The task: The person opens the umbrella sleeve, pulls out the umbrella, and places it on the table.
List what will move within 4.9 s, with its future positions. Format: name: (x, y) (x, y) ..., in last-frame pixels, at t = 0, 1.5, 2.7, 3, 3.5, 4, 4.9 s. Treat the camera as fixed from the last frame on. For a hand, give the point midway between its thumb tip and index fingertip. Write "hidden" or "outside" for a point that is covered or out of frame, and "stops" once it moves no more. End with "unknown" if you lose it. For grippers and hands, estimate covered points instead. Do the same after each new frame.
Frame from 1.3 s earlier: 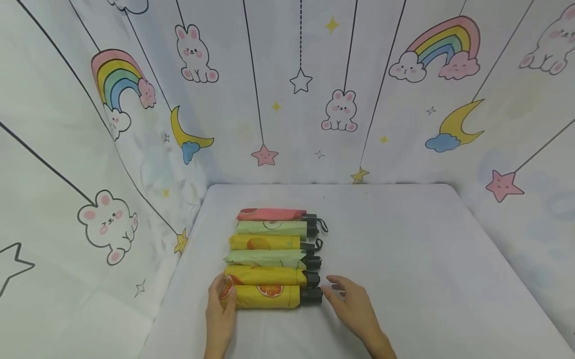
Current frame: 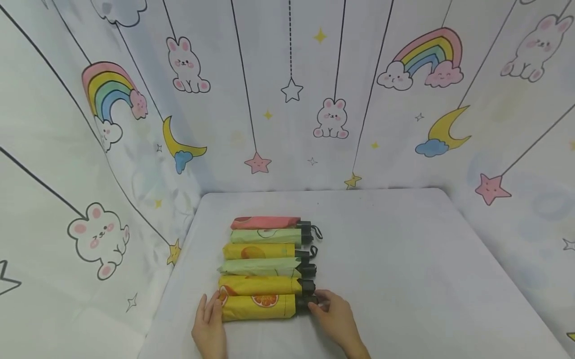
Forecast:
right hand: (313, 300) (311, 301) (318, 296) (321, 296) (326, 294) (332, 292) (343, 293)

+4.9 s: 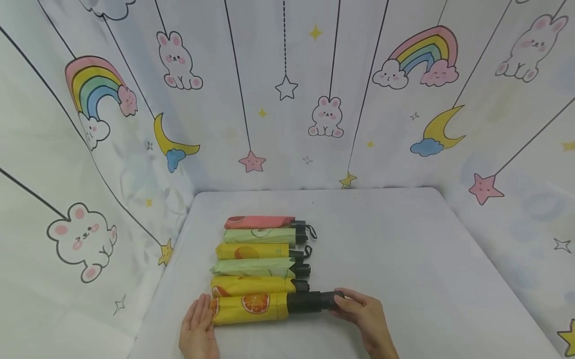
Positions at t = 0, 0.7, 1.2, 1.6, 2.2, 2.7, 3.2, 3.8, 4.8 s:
black folded umbrella with yellow-streaked tip: (306, 302) (310, 304) (315, 305) (318, 304) (324, 303) (329, 302) (335, 302) (341, 303) (354, 309)
right hand: (337, 294) (348, 296) (355, 297) (360, 298) (370, 296) (377, 297) (385, 298) (395, 298) (405, 304)

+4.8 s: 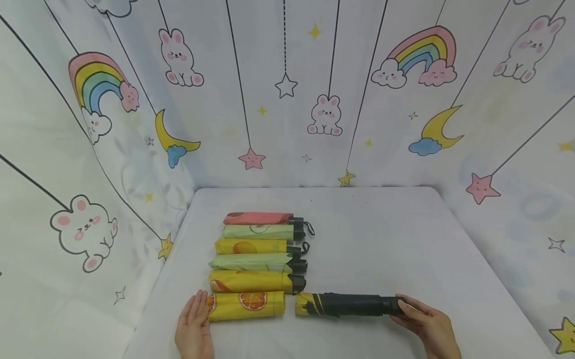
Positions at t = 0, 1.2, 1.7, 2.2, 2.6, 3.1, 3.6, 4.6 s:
left hand: (196, 300) (198, 300) (199, 297) (193, 287) (194, 282) (198, 279) (200, 278) (203, 278)
right hand: (399, 301) (398, 302) (403, 297) (397, 287) (382, 279) (356, 275) (336, 275) (302, 285)

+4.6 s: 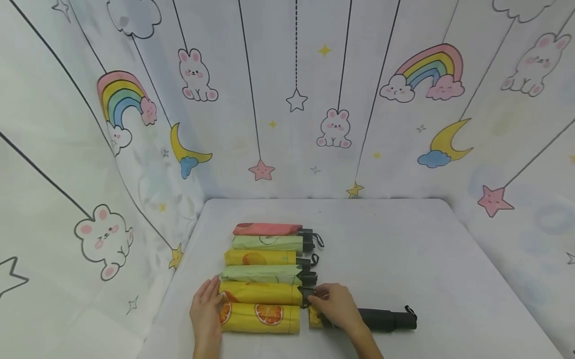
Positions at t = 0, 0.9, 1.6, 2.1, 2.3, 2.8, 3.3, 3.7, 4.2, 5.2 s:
right hand: (312, 297) (311, 297) (307, 291) (308, 288) (308, 287) (310, 286) (313, 285) (315, 285) (319, 283) (327, 282)

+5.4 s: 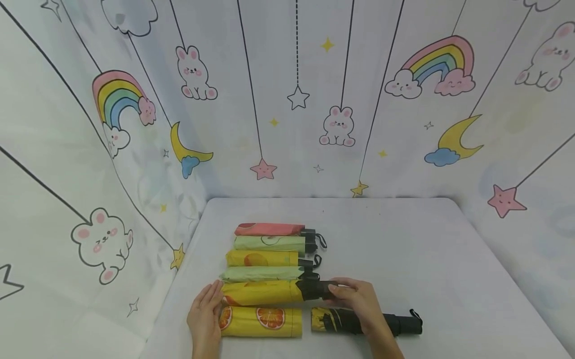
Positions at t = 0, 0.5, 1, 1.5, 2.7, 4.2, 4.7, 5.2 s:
black folded umbrella with yellow tip: (314, 289) (317, 289) (320, 289) (321, 288) (326, 290) (331, 291) (334, 292) (336, 291)
right hand: (331, 284) (337, 283) (343, 283) (346, 283) (354, 284) (369, 286) (374, 287) (379, 287)

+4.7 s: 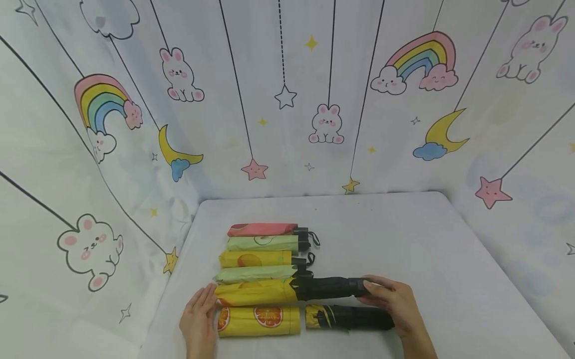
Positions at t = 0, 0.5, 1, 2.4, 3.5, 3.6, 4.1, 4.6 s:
black folded umbrella with yellow tip: (327, 288) (329, 288) (331, 288) (336, 290) (342, 288) (344, 287) (349, 285) (351, 285)
right hand: (366, 282) (371, 282) (375, 282) (380, 284) (388, 285) (390, 285) (399, 285) (403, 284)

